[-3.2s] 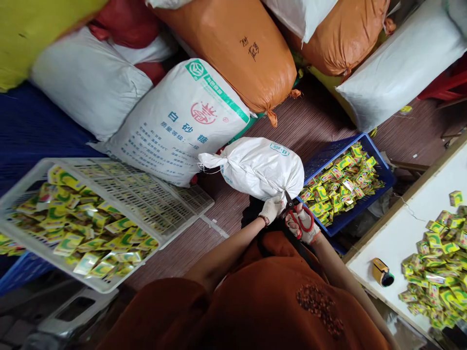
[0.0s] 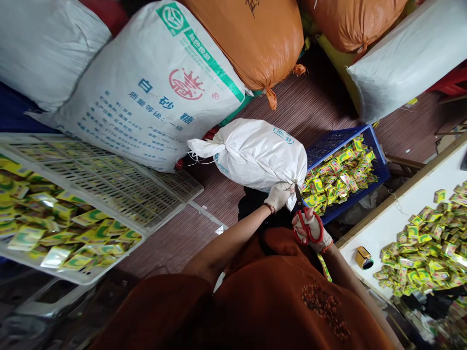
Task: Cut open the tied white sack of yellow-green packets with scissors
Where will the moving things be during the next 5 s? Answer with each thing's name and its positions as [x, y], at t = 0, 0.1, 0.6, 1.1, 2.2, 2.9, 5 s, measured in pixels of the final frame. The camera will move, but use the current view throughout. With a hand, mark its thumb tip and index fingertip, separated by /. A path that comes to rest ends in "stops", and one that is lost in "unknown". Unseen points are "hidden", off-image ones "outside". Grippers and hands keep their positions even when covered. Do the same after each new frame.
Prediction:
red-handled scissors: [305, 214] [305, 214] [306, 212] [307, 213] [313, 216] [311, 214] [289, 206]
left hand: [292, 189]/[293, 194] [292, 189]/[292, 195] [292, 190]/[292, 195] [292, 190]/[293, 195] [282, 172]/[283, 177] [265, 185]/[258, 187] [271, 167]/[267, 170]
right hand: [309, 207]/[292, 224] [310, 206]/[293, 224] [313, 203]/[293, 224] [312, 202]/[294, 224] [321, 215]/[301, 224] [313, 214]/[298, 221] [294, 201]/[276, 212]

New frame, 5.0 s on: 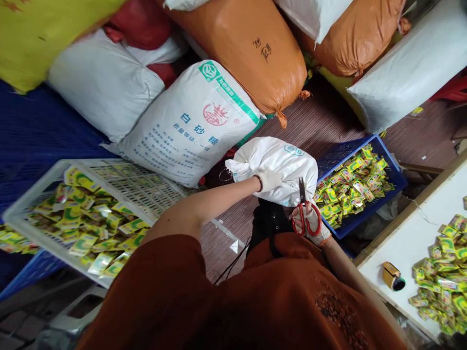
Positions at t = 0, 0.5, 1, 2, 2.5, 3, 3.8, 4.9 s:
red-handled scissors: [304, 208] [303, 205] [304, 203] [297, 204] [305, 204] [287, 193] [250, 183] [256, 179]
left hand: [285, 176]/[281, 178] [259, 183]/[259, 185] [261, 176]/[261, 176] [260, 172]/[259, 174] [255, 171]/[258, 167] [239, 151]/[229, 150] [238, 165]/[238, 167] unknown
right hand: [309, 202]/[293, 215] [307, 201]/[292, 212] [307, 200]/[292, 212] [297, 200]/[287, 212] [305, 201]/[294, 211] [288, 194]/[280, 205] [259, 172]/[242, 195] [257, 172]/[251, 191]

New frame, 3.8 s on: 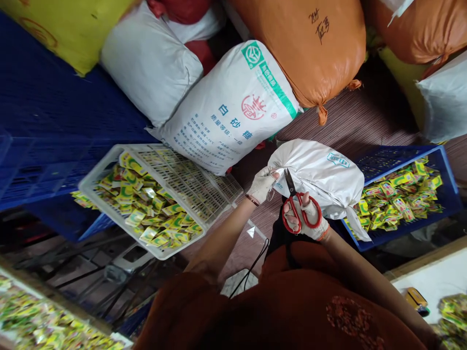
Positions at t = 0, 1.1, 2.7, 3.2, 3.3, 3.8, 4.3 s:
small white woven sack: [317, 179] hidden [311, 172] [315, 168] [314, 171] [317, 169] [312, 174]
red-handled scissors: [296, 201] [301, 196] [303, 201] [309, 157] [315, 153] [319, 159] [320, 176]
right hand: [308, 191]/[285, 211] [305, 190]/[292, 206] [301, 202]/[298, 215] [302, 164]/[307, 157] [316, 154]/[320, 151] [319, 171]/[323, 164] [321, 185]/[330, 177]

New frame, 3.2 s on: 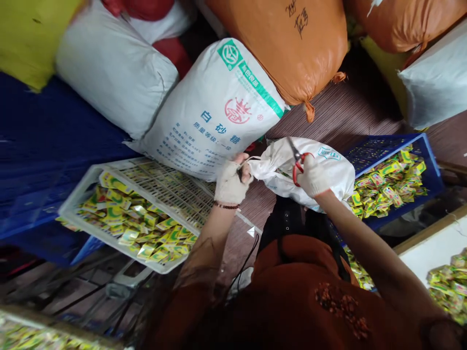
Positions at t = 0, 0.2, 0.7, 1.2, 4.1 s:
red-handled scissors: [299, 160] [305, 155] [309, 160] [312, 177] [343, 234]
left hand: [244, 153]/[244, 159] [277, 179]/[277, 179] [292, 207]/[292, 203] [282, 211]/[282, 212] [321, 208]/[326, 205]
right hand: [292, 168]/[297, 160] [305, 157]/[309, 153] [310, 172]/[313, 165] [313, 186]/[321, 177] [357, 236]/[329, 242]

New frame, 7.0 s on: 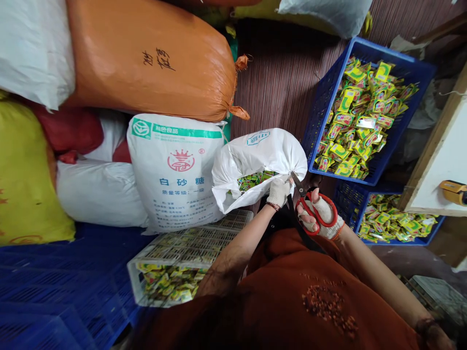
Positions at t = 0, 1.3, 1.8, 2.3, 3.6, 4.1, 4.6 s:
red-handled scissors: [306, 202] [308, 167] [310, 187] [343, 190] [299, 212] [304, 219] [328, 220]
left hand: [289, 181]/[295, 179] [278, 185]/[274, 174] [278, 187]/[279, 190] [282, 191]/[277, 183] [273, 168]/[274, 183] [257, 160]/[258, 176] [286, 183]/[283, 187]
right hand: [312, 187]/[297, 213] [297, 166]/[305, 163] [293, 195]/[301, 193] [313, 201]/[324, 197] [312, 200]/[288, 223] [306, 214]/[299, 231] [343, 223]/[312, 231]

